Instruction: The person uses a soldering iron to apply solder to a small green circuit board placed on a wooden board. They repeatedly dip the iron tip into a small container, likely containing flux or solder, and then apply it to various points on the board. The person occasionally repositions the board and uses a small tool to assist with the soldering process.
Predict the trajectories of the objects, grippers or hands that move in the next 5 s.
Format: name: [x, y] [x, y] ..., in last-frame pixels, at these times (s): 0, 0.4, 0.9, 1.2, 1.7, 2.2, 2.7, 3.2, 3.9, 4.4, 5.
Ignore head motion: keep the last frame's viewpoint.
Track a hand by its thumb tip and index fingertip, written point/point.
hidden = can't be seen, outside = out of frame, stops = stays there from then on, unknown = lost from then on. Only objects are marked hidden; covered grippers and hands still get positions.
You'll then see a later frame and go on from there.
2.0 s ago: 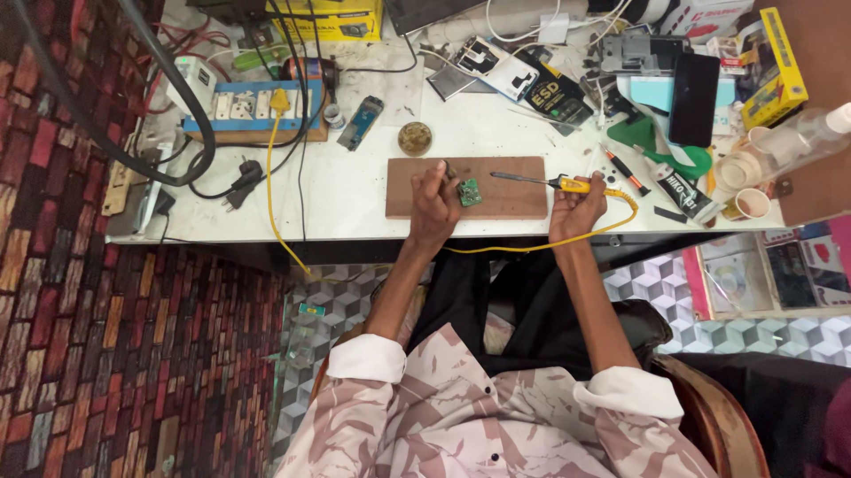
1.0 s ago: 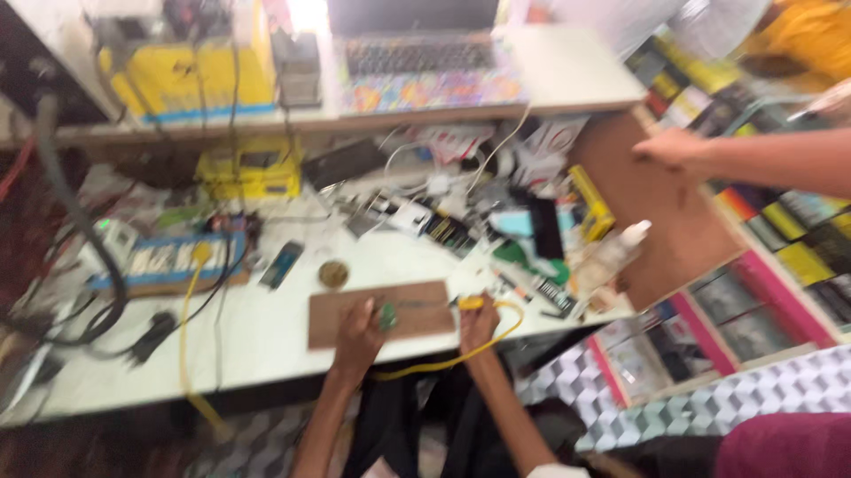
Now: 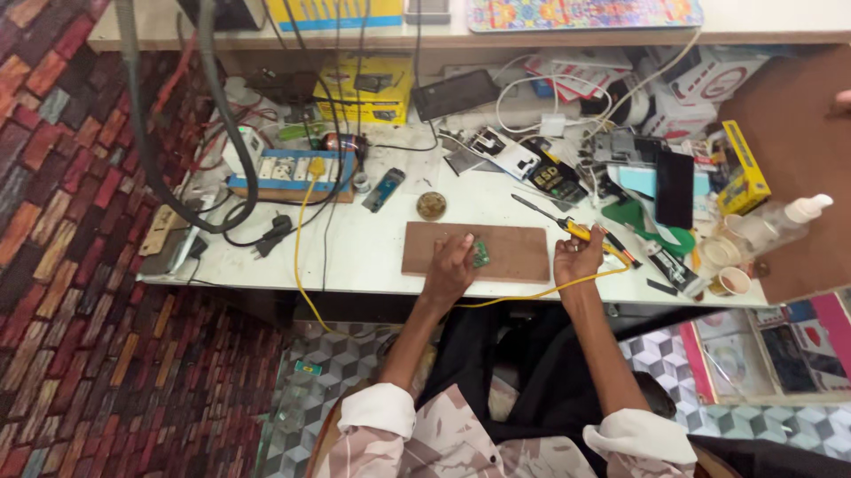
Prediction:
yellow soldering iron: [572, 227] [511, 192] [487, 201] [488, 201] [524, 202] [580, 250] [564, 259] [559, 260] [555, 258] [556, 254] [558, 252]
right hand: [597, 224]/[587, 233] [534, 186]/[522, 191] [501, 196]/[494, 201] [501, 199]/[495, 205] [544, 200]/[534, 202] [606, 244]/[595, 255] [588, 246]/[580, 257] [582, 252]/[574, 260] [579, 249]/[569, 257] [579, 251]/[572, 258] [578, 241]/[571, 250]

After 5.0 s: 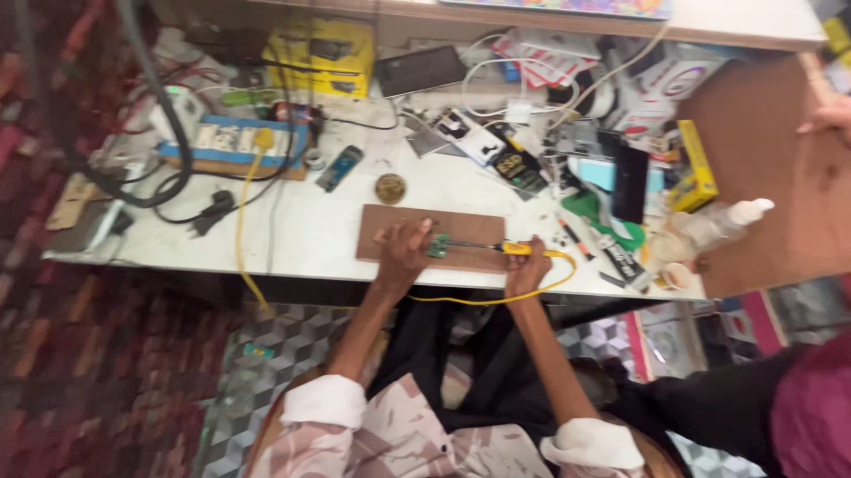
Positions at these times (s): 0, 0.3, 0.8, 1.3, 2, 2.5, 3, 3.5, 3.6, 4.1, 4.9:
yellow soldering iron: [513, 248] [507, 256] [515, 252] [520, 249] [520, 256] [511, 251] [493, 238] stops
small green circuit board: [436, 246] [432, 256] [436, 256] [418, 256] [434, 247] [426, 250] [429, 242] stops
small black-capped screwdriver: hidden hidden hidden [392, 237] [410, 216] [411, 225] [400, 216] [403, 211] [407, 211] [382, 213] [411, 236]
left hand: [428, 235]/[422, 224] [427, 242]/[425, 232] [433, 242]/[424, 231] [403, 242]/[387, 231] [417, 222]/[392, 196] [411, 215]/[395, 212] [415, 217]/[401, 222] [418, 215]/[405, 220] [420, 213]/[406, 216] [390, 218]/[377, 215] [408, 243]/[412, 237]
right hand: [532, 239]/[526, 247] [529, 241]/[522, 250] [535, 239]/[528, 250] [543, 239]/[535, 252] [542, 246]/[534, 259] [531, 238]/[522, 250] [517, 224]/[503, 238] [515, 222]/[505, 243] [514, 221]/[508, 245] [513, 219]/[506, 241] [510, 220]/[502, 239]

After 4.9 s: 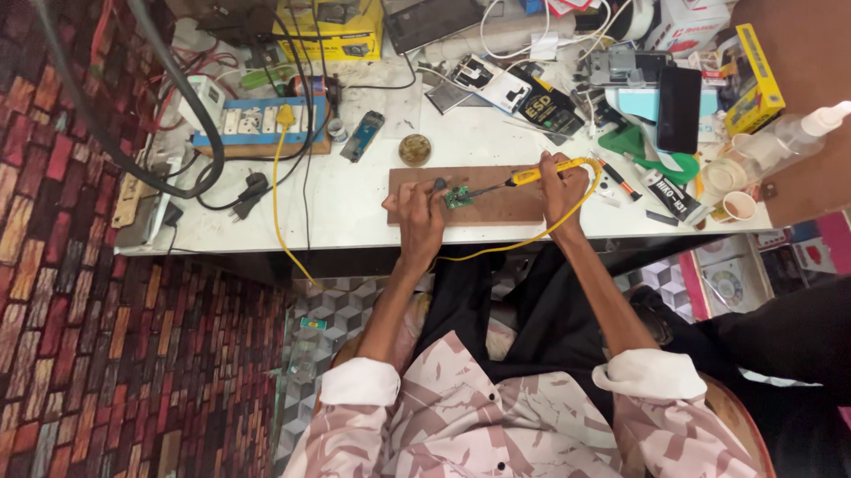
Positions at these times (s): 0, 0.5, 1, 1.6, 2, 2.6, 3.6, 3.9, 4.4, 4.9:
yellow soldering iron: [524, 177] [533, 173] [618, 176] [609, 196] [606, 201] [611, 205] [589, 177] [561, 167] [509, 146] [468, 143]
small black-capped screwdriver: [440, 187] [433, 204] [425, 184] [438, 182] [446, 173] [445, 163] [456, 173] [455, 176] [441, 175] [441, 179]
left hand: [438, 194]/[440, 188] [439, 206]/[432, 201] [428, 191]/[421, 182] [440, 186]/[438, 179] [447, 180]/[445, 168] [446, 174]/[443, 166] [459, 183]/[456, 178] [459, 184]/[454, 178] stops
right hand: [545, 158]/[538, 180] [560, 156]/[550, 176] [634, 169]/[626, 182] [623, 186]/[617, 205] [624, 192]/[615, 207] [625, 197]/[615, 218] [610, 169]/[602, 186] [585, 157]/[577, 168] [536, 138]/[518, 149] [485, 145]/[480, 142]

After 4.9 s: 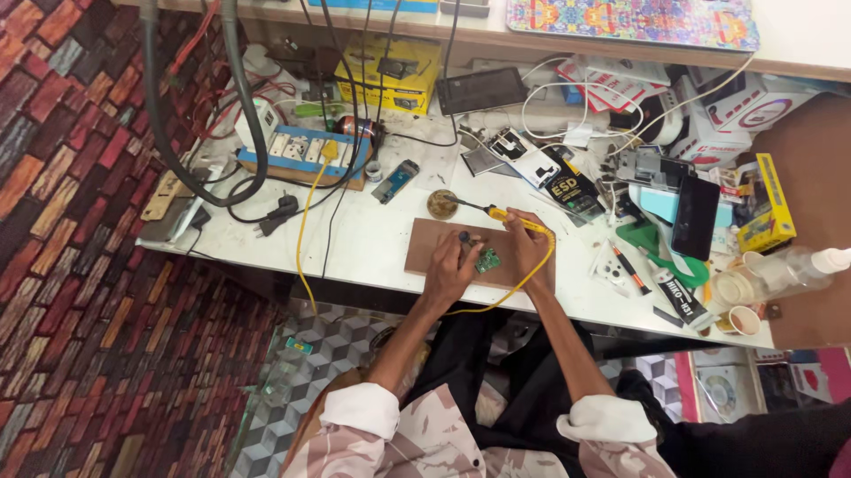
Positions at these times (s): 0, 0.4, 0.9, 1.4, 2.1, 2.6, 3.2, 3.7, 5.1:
yellow soldering iron: [497, 214] [496, 223] [501, 217] [512, 209] [525, 212] [533, 219] [540, 224] [549, 225] [599, 248]
small black-capped screwdriver: [468, 242] [471, 246] [449, 238] [443, 249] [447, 250] [432, 235] [452, 235] [470, 231] [472, 234]
left hand: [479, 249]/[476, 241] [478, 251]/[474, 242] [464, 239]/[458, 233] [459, 253]/[454, 248] [459, 254]/[461, 250] [436, 244]/[434, 239] [451, 245]/[458, 235] [467, 242]/[473, 229] [466, 246]/[476, 225]
right hand: [513, 219]/[509, 214] [505, 226]/[502, 221] [509, 219]/[508, 212] [523, 220]/[522, 212] [546, 221]/[533, 213] [558, 226]/[543, 218] [575, 228]/[548, 223] [583, 232]/[557, 224] [631, 254]/[603, 251]

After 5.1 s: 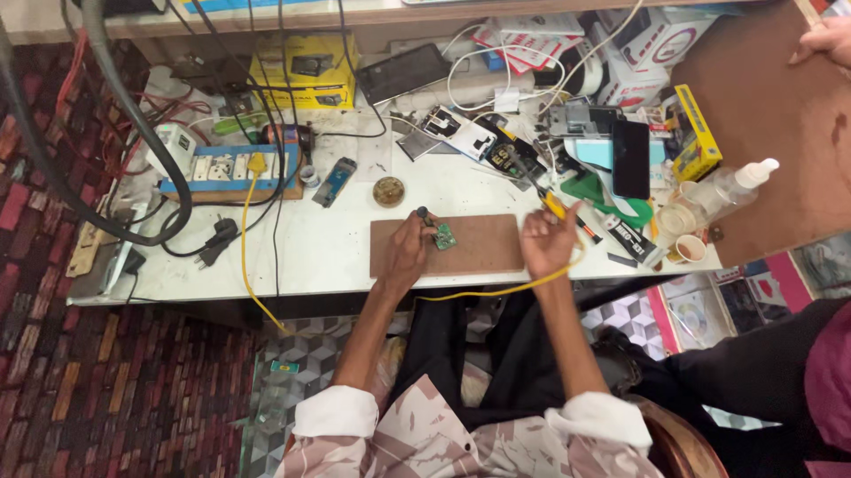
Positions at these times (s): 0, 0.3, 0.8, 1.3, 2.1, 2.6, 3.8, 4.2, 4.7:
yellow soldering iron: [552, 203] [537, 229] [538, 233] [527, 224] [519, 233] [519, 229] [503, 218] [499, 220] [498, 223]
small black-capped screwdriver: [425, 218] [426, 216] [433, 226] [429, 215] [429, 216] [433, 216] [439, 214] [412, 208] [429, 242]
left hand: [423, 231]/[427, 208] [424, 228]/[427, 207] [420, 237]/[430, 215] [426, 230]/[437, 215] [425, 232]/[435, 214] [424, 233]/[436, 215] [431, 228]/[442, 214] [418, 213]/[422, 204] [409, 245]/[426, 222]
right hand: [583, 202]/[556, 206] [566, 211]/[555, 227] [565, 206]/[549, 225] [569, 210]/[537, 223] [570, 216]/[537, 235] [566, 210]/[529, 229] [533, 187]/[516, 211] [526, 187]/[511, 210] [521, 191]/[508, 213]

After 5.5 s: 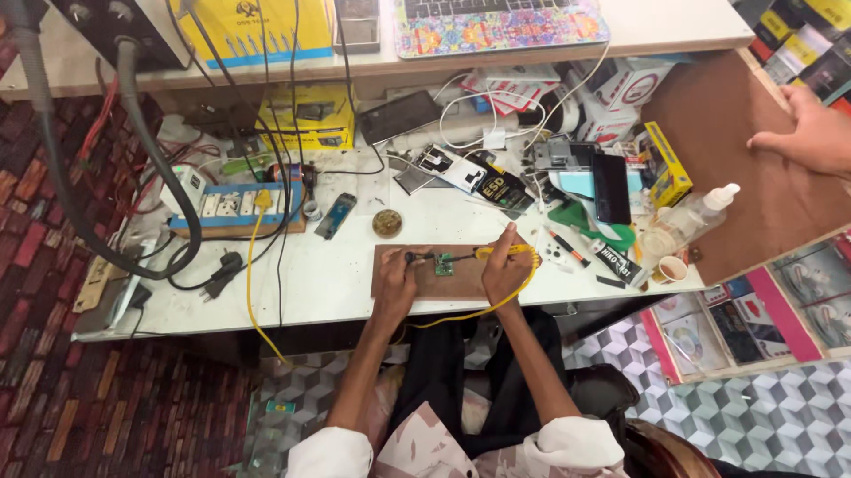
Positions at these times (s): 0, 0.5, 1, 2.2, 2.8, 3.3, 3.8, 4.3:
yellow soldering iron: [484, 251] [530, 271] [521, 272] [516, 260] [517, 255] [532, 253] [532, 252] [537, 228]
small black-capped screwdriver: [418, 256] [382, 267] [392, 271] hidden hidden [470, 368] [341, 426] [438, 347]
left hand: [407, 264]/[414, 253] [381, 267]/[385, 265] [399, 264]/[404, 255] [548, 402]/[573, 414] [526, 410]/[546, 420] [495, 416]/[508, 418] [374, 428]/[344, 411] [463, 371]/[458, 321]
right hand: [511, 230]/[492, 249] [573, 266]/[542, 271] [566, 264]/[532, 268] [557, 256]/[524, 255] [556, 253]/[523, 254] [562, 254]/[537, 251] [569, 260]/[542, 255] [571, 244]/[562, 218]

